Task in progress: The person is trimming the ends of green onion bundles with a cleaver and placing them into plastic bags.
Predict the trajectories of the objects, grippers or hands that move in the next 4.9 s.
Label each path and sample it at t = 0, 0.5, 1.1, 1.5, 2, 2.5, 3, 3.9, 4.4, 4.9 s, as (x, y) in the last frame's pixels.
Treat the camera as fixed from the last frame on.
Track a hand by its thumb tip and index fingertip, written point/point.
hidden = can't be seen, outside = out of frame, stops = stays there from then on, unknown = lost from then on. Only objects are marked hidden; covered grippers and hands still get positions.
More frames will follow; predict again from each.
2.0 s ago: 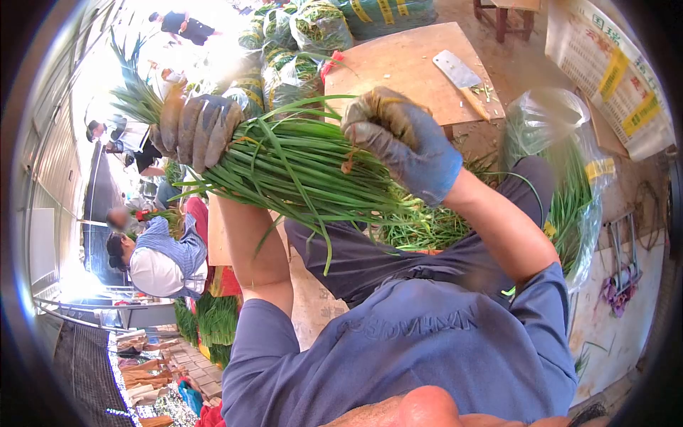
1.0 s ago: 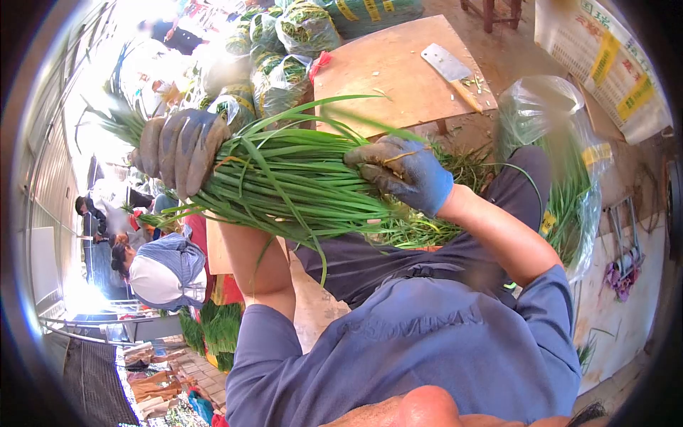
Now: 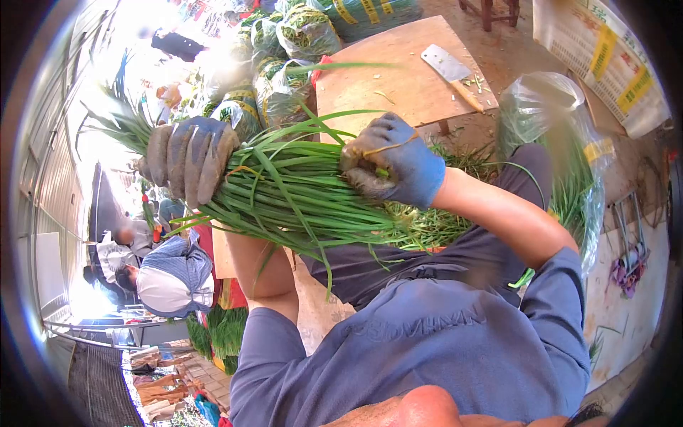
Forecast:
bunch of green onions: (267, 184) (274, 175) (269, 158) (270, 145) (239, 144) (245, 134) (246, 132) (245, 137) (257, 131) (266, 124)
left hand: (139, 168)/(157, 185) (152, 159)/(169, 169) (207, 91)/(209, 89) (161, 98)/(170, 85) (149, 125)/(160, 116) (148, 127)/(160, 113) (145, 122)/(158, 110) (159, 126)/(169, 111) (156, 122)/(167, 108) (166, 113)/(181, 98)
right hand: (355, 175)/(351, 164) (387, 99)/(375, 103) (346, 205)/(324, 167) (378, 207)/(365, 201) (415, 236)/(417, 197) (406, 185)/(405, 180) (340, 170)/(343, 169) (464, 172)/(454, 173) (342, 158)/(338, 152) (400, 115)/(398, 134)

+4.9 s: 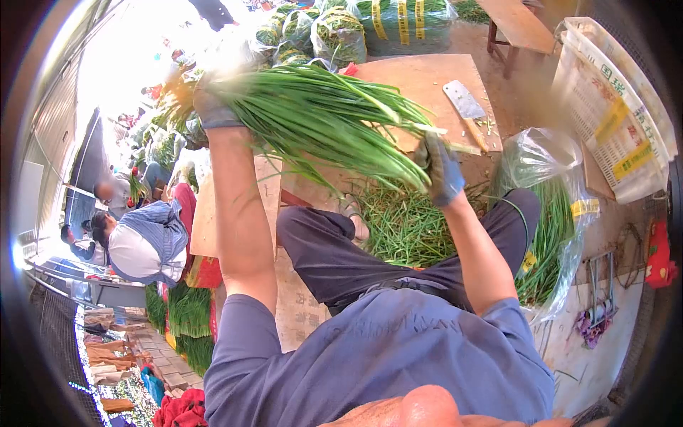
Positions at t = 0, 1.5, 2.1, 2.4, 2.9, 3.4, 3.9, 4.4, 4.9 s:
bunch of green onions: (299, 112) (304, 125) (269, 123) (277, 118) (277, 124) (281, 118) (286, 119) (280, 119) (297, 123)
left hand: (205, 70)/(225, 61) (208, 85)/(217, 83) (189, 89)/(201, 79) (188, 83)/(201, 70) (185, 87)/(200, 74) (180, 80)/(198, 68) (179, 86)/(193, 68) (182, 88)/(199, 79) (203, 84)/(220, 71)
right hand: (424, 139)/(418, 155) (435, 150)/(423, 151) (420, 229)/(426, 218) (382, 170)/(392, 149) (439, 181)/(437, 184) (350, 189)/(343, 188) (341, 198)/(343, 189) (333, 169)/(330, 178) (364, 237)/(363, 228)

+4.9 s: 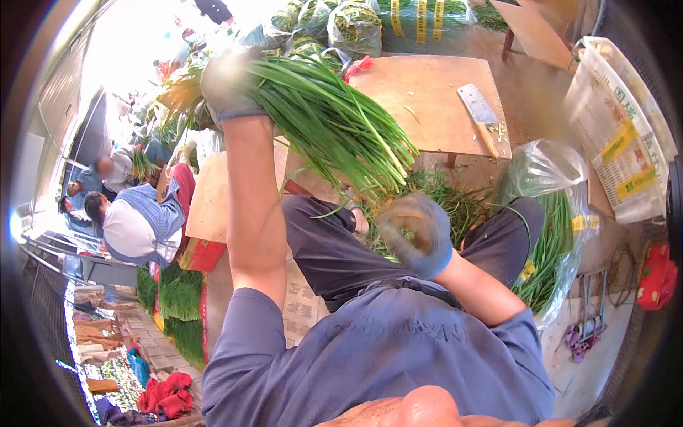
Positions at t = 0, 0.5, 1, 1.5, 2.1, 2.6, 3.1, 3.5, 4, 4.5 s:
bunch of green onions: (315, 109) (317, 103) (322, 95) (311, 86) (288, 102) (292, 99) (302, 105) (283, 100) (270, 108) (280, 112)
left hand: (221, 58)/(240, 47) (219, 48)/(242, 39) (219, 40)/(236, 32) (203, 28)/(220, 23) (172, 21)/(162, 44) (178, 10)/(167, 45) (177, 12)/(171, 34) (173, 24)/(166, 50) (162, 34)/(158, 61) (171, 33)/(165, 68)
right hand: (381, 231)/(381, 222) (404, 195)/(405, 193) (354, 188)/(357, 181) (402, 230)/(411, 222) (417, 217)/(421, 199) (411, 179)/(409, 162) (398, 149)/(391, 143) (414, 176)/(415, 177) (394, 197)/(390, 176) (359, 170)/(366, 150)

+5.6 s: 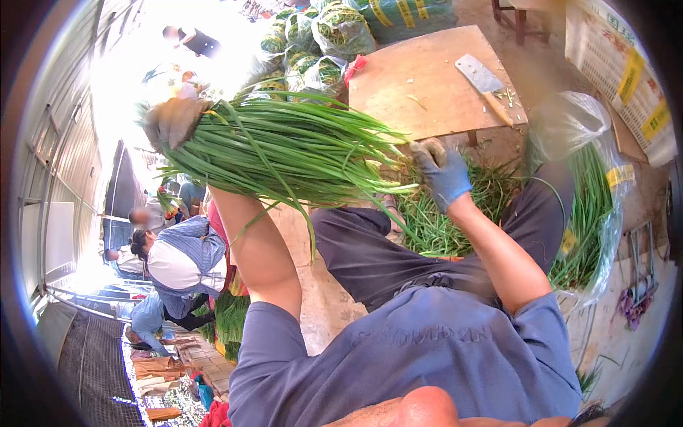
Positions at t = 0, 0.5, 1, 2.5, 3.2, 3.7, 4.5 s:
bunch of green onions: (267, 147) (260, 151) (267, 153) (270, 163) (275, 169) (286, 155) (278, 154)
left hand: (152, 116)/(157, 148) (142, 126)/(149, 146) (144, 125)/(153, 152) (147, 131)/(158, 157) (168, 132)/(176, 155) (166, 121)/(180, 154) (161, 112)/(167, 135)
right hand: (413, 149)/(414, 156) (405, 202)/(402, 182) (364, 168)/(365, 156) (358, 177)/(361, 166) (304, 130)/(308, 139) (552, 70)/(521, 59) (432, 215)/(429, 202)

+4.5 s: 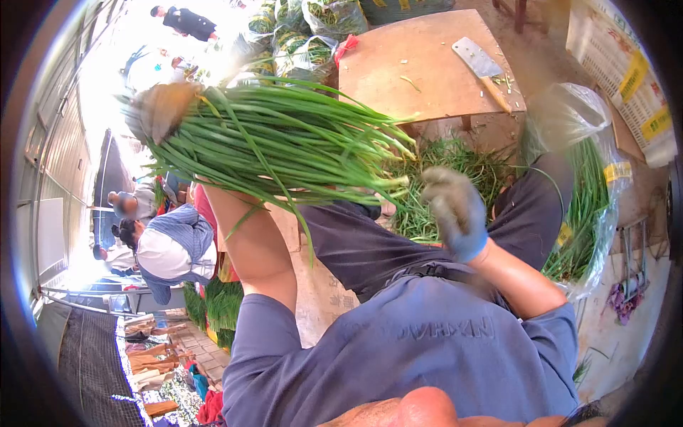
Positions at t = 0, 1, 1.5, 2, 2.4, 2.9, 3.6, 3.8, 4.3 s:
bunch of green onions: (261, 139) (271, 126) (276, 101) (342, 94) (403, 94) (483, 83) (475, 93) (467, 98) (517, 115)
left hand: (135, 101)/(142, 124) (178, 70)/(182, 65) (158, 45)/(174, 32) unknown
right hand: (429, 206)/(426, 191) (429, 159)/(427, 165) (445, 189)/(445, 162) unknown

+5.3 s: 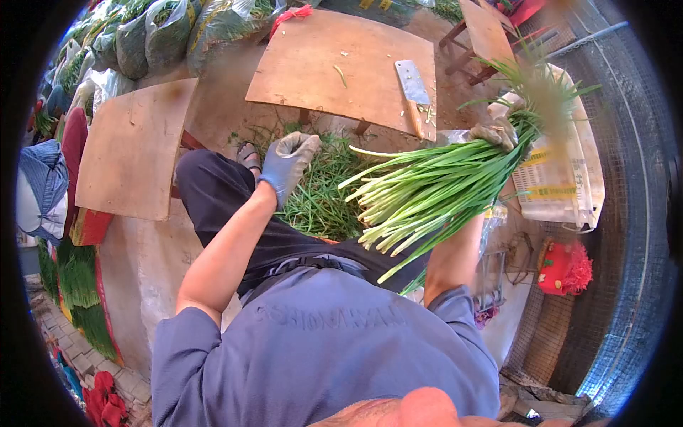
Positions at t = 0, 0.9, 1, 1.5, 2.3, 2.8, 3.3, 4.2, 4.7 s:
bunch of green onions: (464, 176) (449, 138) (446, 121) (348, 64) (341, 65) stops
left hand: (314, 140)/(317, 143) (355, 69)/(357, 54) (360, 105)/(371, 93) (316, 58)/(326, 68) (325, 92)/(314, 61) (314, 87)/(307, 62) (304, 77)/(301, 62) (336, 97)/(348, 93) (328, 92)/(334, 89)
right hand: (519, 136)/(515, 141) (492, 118)/(479, 101) (484, 100)/(468, 82) (372, 33)/(364, 35) (363, 100)/(381, 93) (356, 85)/(360, 83) (386, 88)/(389, 86) (361, 72)/(360, 76) (357, 155)/(359, 162)

